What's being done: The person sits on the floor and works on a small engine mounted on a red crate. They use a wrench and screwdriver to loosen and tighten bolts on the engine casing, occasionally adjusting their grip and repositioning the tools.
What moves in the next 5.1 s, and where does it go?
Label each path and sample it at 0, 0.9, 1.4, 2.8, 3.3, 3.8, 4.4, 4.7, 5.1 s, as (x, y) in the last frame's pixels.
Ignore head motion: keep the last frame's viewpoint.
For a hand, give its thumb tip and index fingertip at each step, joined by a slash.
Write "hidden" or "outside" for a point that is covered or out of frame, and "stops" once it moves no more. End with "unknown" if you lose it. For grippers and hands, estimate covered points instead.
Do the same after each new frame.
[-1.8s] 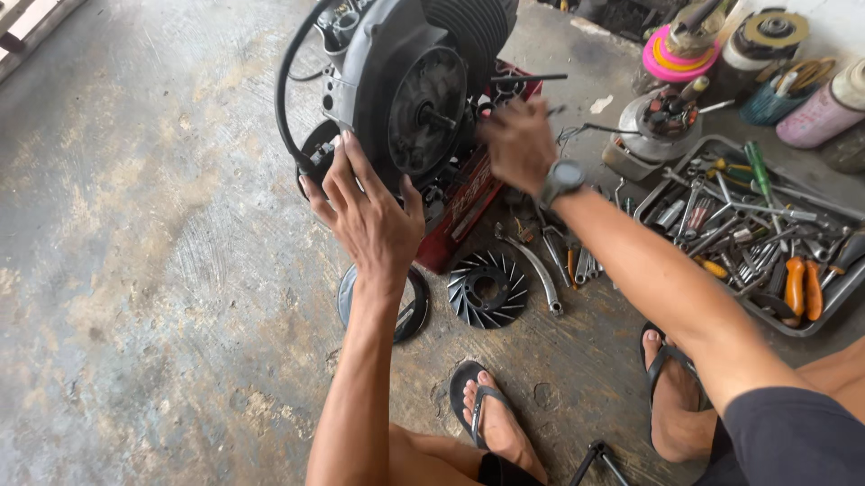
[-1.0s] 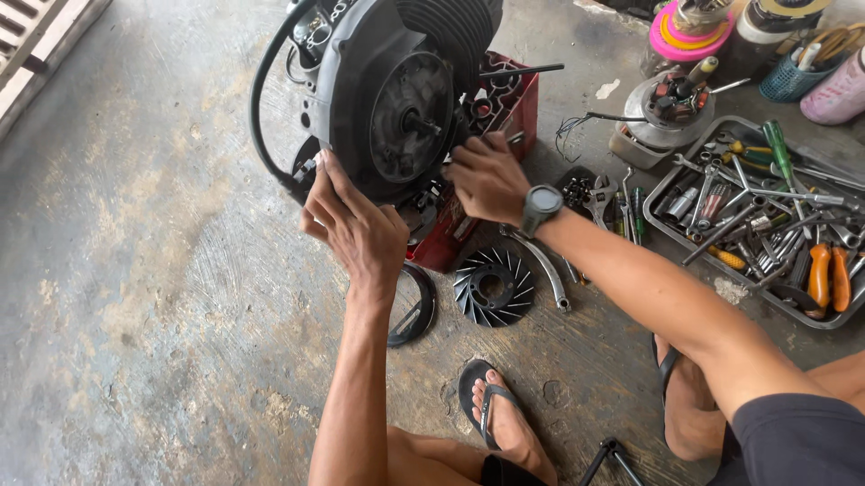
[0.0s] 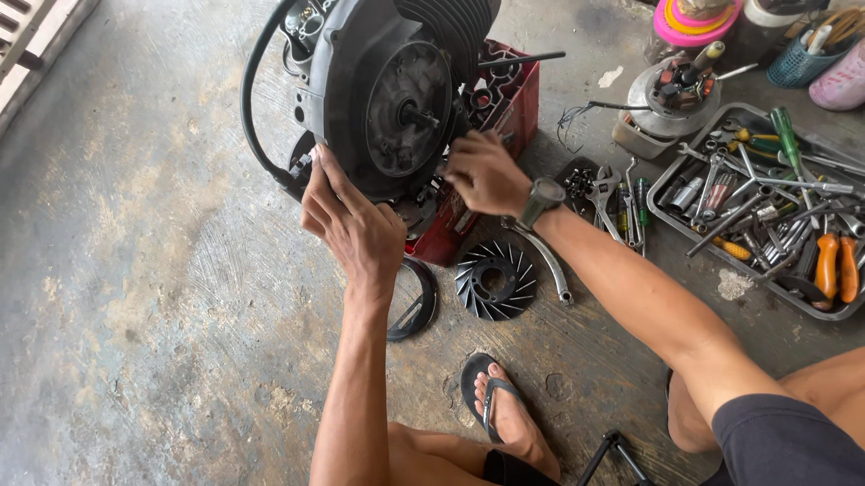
small dark cleaning brush: (449, 173) (531, 74) (474, 112) (451, 143) (458, 129) (464, 119) (445, 155) (450, 134) (483, 90)
right hand: (448, 174)/(451, 181) (552, 85)/(543, 86) (472, 126)/(475, 134) (440, 166)/(446, 160) (455, 154)/(461, 150) (462, 146)/(461, 144) (447, 169)/(435, 152) (463, 155)/(447, 144) (491, 107)/(482, 89)

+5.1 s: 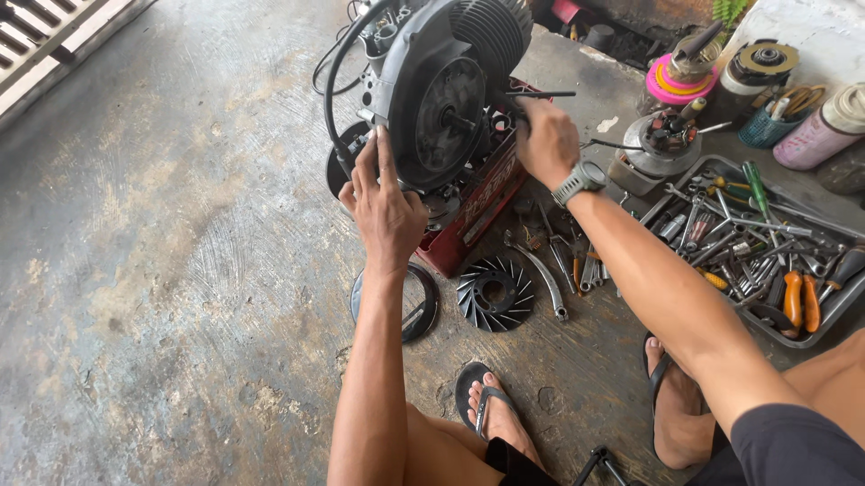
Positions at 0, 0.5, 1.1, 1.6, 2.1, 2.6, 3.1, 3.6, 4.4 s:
small dark cleaning brush: (514, 108) (452, 59) (495, 22) (481, 28) (491, 26) (494, 29) (494, 30) (480, 39) (401, 55)
left hand: (404, 202)/(380, 128) (400, 200)/(379, 133) (401, 198)/(379, 132) (399, 198)/(378, 134) (397, 199)/(379, 134) (400, 199)/(381, 133) (400, 199)/(381, 133) (401, 196)/(382, 133) (354, 204)/(336, 172)
right hand: (519, 122)/(513, 107) (466, 67)/(459, 61) (513, 14)/(499, 20) (526, 31)/(499, 38) (523, 24)/(495, 22) (532, 34)/(502, 26) (511, 31)/(501, 28) (487, 44)/(480, 38) (425, 44)/(443, 55)

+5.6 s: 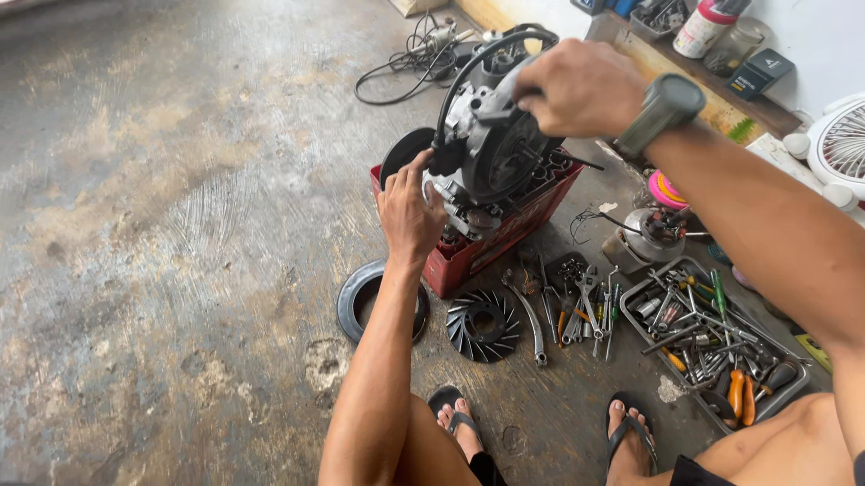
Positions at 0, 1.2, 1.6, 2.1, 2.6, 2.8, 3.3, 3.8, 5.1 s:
small dark cleaning brush: (511, 111) (503, 105) (502, 101) (491, 126) (485, 107) (497, 123) (494, 111) (495, 114) (524, 183)
right hand: (524, 99)/(504, 100) (519, 96)/(525, 108) (514, 99)/(520, 106) (512, 129)/(504, 130) (496, 114)/(488, 108) (508, 124)/(506, 125) (509, 116)/(506, 111) (513, 118)/(507, 115) (522, 189)/(516, 181)

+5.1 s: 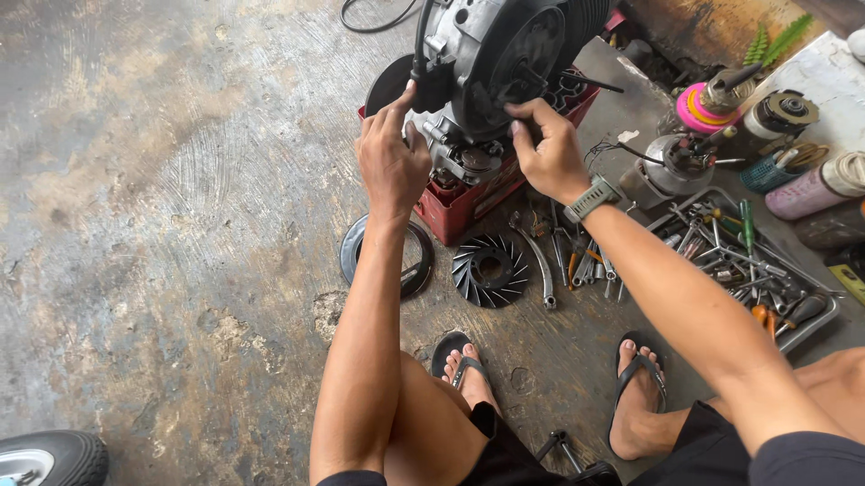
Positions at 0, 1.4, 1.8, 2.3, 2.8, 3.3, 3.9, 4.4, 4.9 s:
small dark cleaning brush: (519, 116) (485, 152) (477, 153) (479, 149) (467, 163) (449, 173) (451, 188) (451, 185) (445, 184)
left hand: (412, 133)/(414, 87) (410, 137)/(411, 84) (407, 140)/(411, 85) (405, 145)/(412, 86) stops
right hand: (517, 124)/(509, 115) (500, 166)/(496, 165) (485, 167)/(484, 159) (491, 162)/(495, 159) (477, 179)/(471, 166) (457, 190)/(444, 182) (452, 197)/(455, 195) (455, 196)/(460, 195) (448, 193)/(456, 193)

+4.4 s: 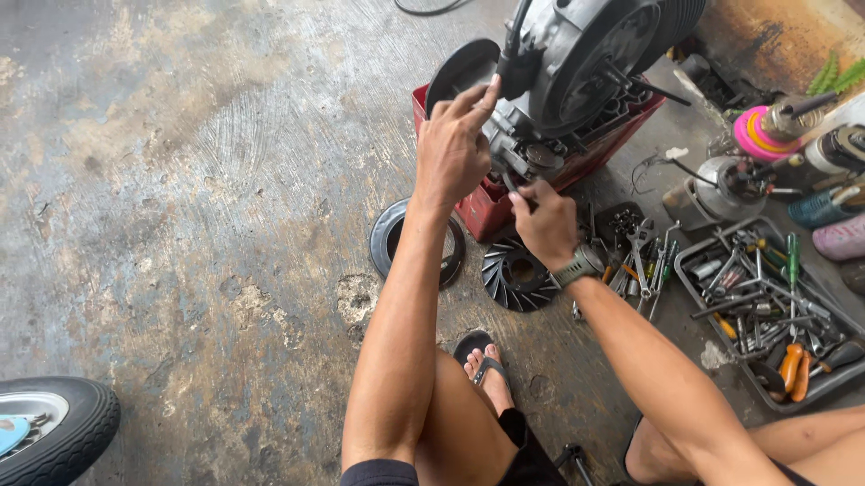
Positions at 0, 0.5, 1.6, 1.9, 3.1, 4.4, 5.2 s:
small dark cleaning brush: (510, 182) (504, 180) (511, 179) (506, 160) (482, 162) (533, 196) (538, 127)
left hand: (471, 135)/(495, 75) (473, 136)/(496, 78) (460, 126)/(492, 76) (427, 125)/(435, 74) (405, 153)/(412, 130) (402, 151)/(410, 126) (411, 148)/(422, 122)
right hand: (513, 194)/(518, 194) (506, 190)/(514, 191) (509, 185)/(518, 191) (503, 166)/(509, 168) (490, 176)/(493, 180) (549, 223)/(533, 203) (545, 139)/(535, 132)

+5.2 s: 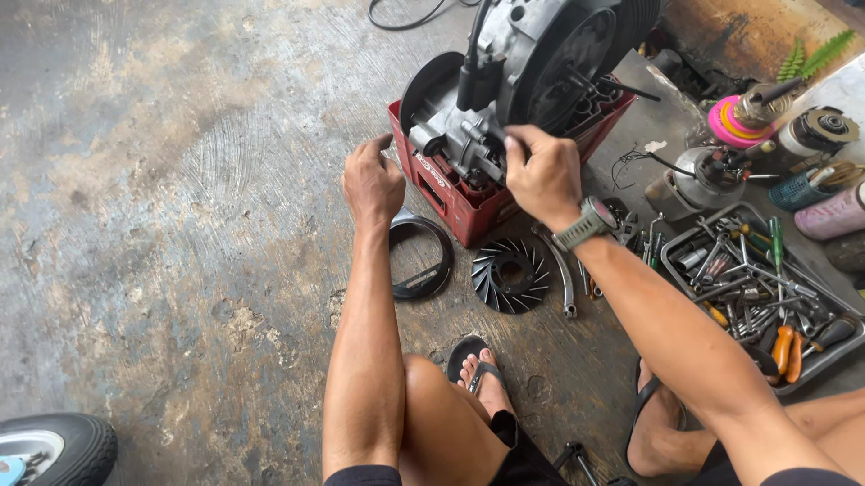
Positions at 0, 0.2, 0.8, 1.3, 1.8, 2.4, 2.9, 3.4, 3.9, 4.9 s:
small dark cleaning brush: (503, 134) (498, 129) (493, 133) (546, 175) (569, 171) (542, 168) (538, 169) (576, 163) (580, 176) (563, 182)
left hand: (385, 162)/(394, 137) (385, 161)/(394, 134) (409, 147)/(419, 122) (417, 143)/(428, 115) (426, 141)/(438, 113) (436, 143)/(449, 114) (439, 144)/(454, 117) (435, 141)/(451, 115) (443, 141)/(461, 118) (480, 137)/(495, 118)
right hand: (510, 145)/(500, 139) (506, 135)/(495, 132) (498, 148)/(501, 145) (566, 193)/(566, 189) (587, 189)/(588, 186) (563, 185)/(563, 178) (568, 179)/(562, 179) (602, 172)/(594, 175) (602, 190)/(599, 190) (582, 209)/(576, 203)

